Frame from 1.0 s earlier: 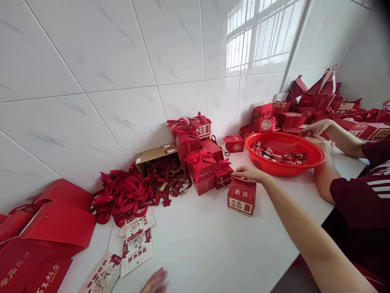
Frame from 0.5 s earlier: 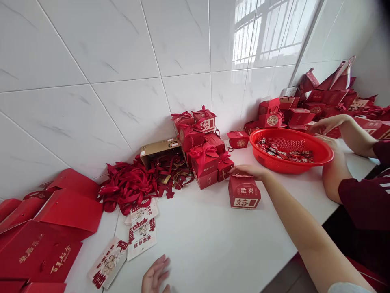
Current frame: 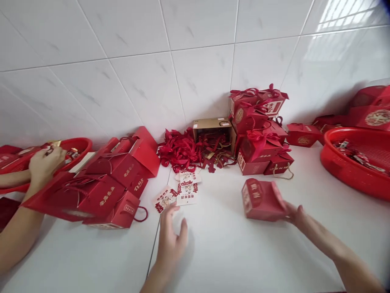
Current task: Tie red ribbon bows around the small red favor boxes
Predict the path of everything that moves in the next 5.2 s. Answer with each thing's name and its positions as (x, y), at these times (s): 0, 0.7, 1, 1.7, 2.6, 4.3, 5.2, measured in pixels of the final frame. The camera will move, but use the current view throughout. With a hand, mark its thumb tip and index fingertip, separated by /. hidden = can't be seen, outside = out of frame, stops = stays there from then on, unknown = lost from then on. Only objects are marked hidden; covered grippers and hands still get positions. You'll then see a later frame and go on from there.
small red favor box with gold characters: (268, 201) (209, 221) (209, 221) (209, 221) (207, 231) (201, 232) (200, 238)
red satin ribbon: hidden (180, 164) (213, 237) (267, 274) (244, 259) (237, 261) (217, 249)
left hand: (184, 219)/(181, 210) (192, 168)/(193, 174) (204, 256)/(211, 252) unknown

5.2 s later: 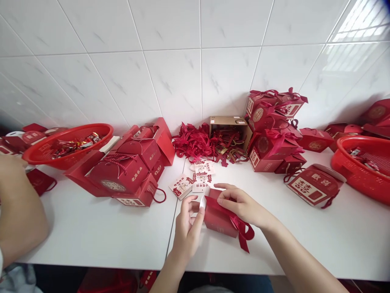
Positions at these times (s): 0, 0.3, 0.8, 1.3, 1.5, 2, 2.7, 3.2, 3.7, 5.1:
small red favor box with gold characters: (221, 214) (223, 215) (224, 217) (226, 212) (226, 212) (227, 212) stops
red satin ribbon: (239, 223) (239, 221) (242, 223) (212, 205) (230, 209) (228, 205) (221, 204) (221, 204) (227, 205) (243, 179)
left hand: (203, 206)/(199, 199) (206, 210)/(201, 201) (211, 197)/(211, 204) (174, 202)/(172, 204) (203, 199)/(200, 195) (205, 205)/(194, 217) (204, 219)/(207, 205) (213, 210)/(216, 198) (193, 203)/(191, 203) (249, 183)/(238, 164)
right hand: (218, 200)/(221, 210) (216, 198)/(218, 208) (222, 201)/(227, 208) (244, 200)/(240, 195) (243, 210)/(238, 197) (265, 199)/(260, 200) (247, 225)/(248, 243) (249, 226)/(239, 226) (270, 214)/(269, 217) (257, 180)/(244, 182)

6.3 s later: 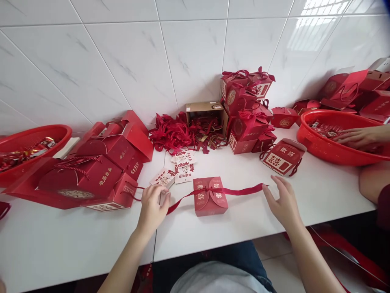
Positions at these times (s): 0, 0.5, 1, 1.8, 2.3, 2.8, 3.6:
small red favor box with gold characters: (210, 196) (209, 196) (210, 196) (216, 202) (216, 216) (215, 218) (213, 217)
red satin ribbon: (212, 190) (209, 190) (209, 192) (215, 197) (218, 206) (214, 208) (213, 209)
left hand: (168, 194)/(167, 194) (202, 194)/(194, 194) (202, 196)/(201, 197) (187, 191)/(192, 195) (211, 211)/(222, 203) (204, 205)/(216, 210) (208, 198)/(203, 201)
right hand: (264, 187)/(264, 181) (213, 201)/(213, 179) (220, 193)/(228, 200) (236, 183)/(247, 199) (217, 213)/(218, 214) (224, 215)/(226, 218) (235, 229)/(232, 233)

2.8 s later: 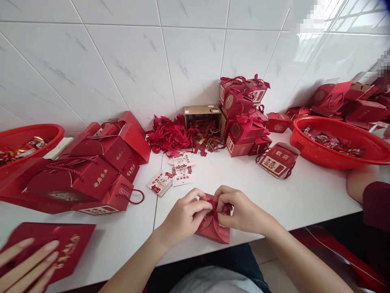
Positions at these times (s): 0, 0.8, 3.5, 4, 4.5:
small red favor box with gold characters: (214, 220) (212, 219) (262, 105) stops
red satin ribbon: (214, 209) (213, 211) (267, 93) stops
small red favor box with rope handle: (52, 251) (52, 251) (52, 251) (68, 241) (162, 224)
left hand: (204, 207)/(215, 212) (207, 200)/(202, 203) (168, 203)/(167, 196) (95, 241)/(17, 257) (172, 237)/(147, 210)
right hand: (223, 217)/(225, 219) (234, 231)/(231, 235) unknown

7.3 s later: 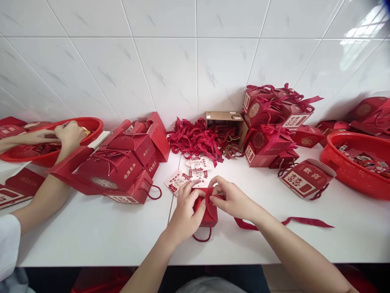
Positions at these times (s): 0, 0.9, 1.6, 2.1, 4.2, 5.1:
red satin ribbon: (274, 223) (240, 204) (215, 226) (204, 201) (207, 201) (199, 199)
left hand: (203, 199)/(207, 199) (186, 205)/(184, 200) (184, 206)/(181, 199) (165, 203)/(163, 209) unknown
right hand: (213, 199)/(211, 193) (270, 185)/(263, 196) (194, 197)/(199, 208) (216, 191)/(211, 186) (246, 197)/(242, 197) (232, 157)/(220, 165)

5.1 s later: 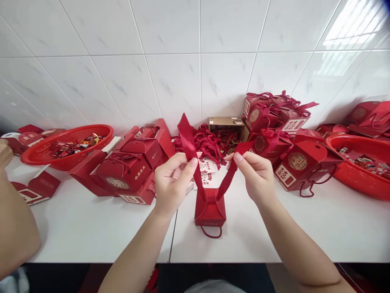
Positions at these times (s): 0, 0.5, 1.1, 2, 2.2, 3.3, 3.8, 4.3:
small red favor box with rope handle: (210, 208) (210, 208) (210, 208) (210, 208) (210, 208) (215, 207) (227, 224) (222, 219)
red satin ribbon: (208, 191) (211, 194) (219, 173) (212, 180) (212, 199) (215, 202) (227, 211) (222, 214)
left hand: (195, 160)/(197, 154) (198, 164)/(199, 162) (214, 175)/(217, 174) (178, 179)/(171, 166) (159, 196)/(162, 189) (196, 212)/(197, 216) (217, 214)/(233, 214) (198, 206)/(202, 209)
right hand: (235, 155)/(225, 163) (242, 150)/(232, 157) (211, 170)/(211, 169) (249, 179)/(242, 176) (263, 195)/(259, 196) (235, 194)/(240, 205) (227, 220)/(230, 220) (247, 219)/(254, 223)

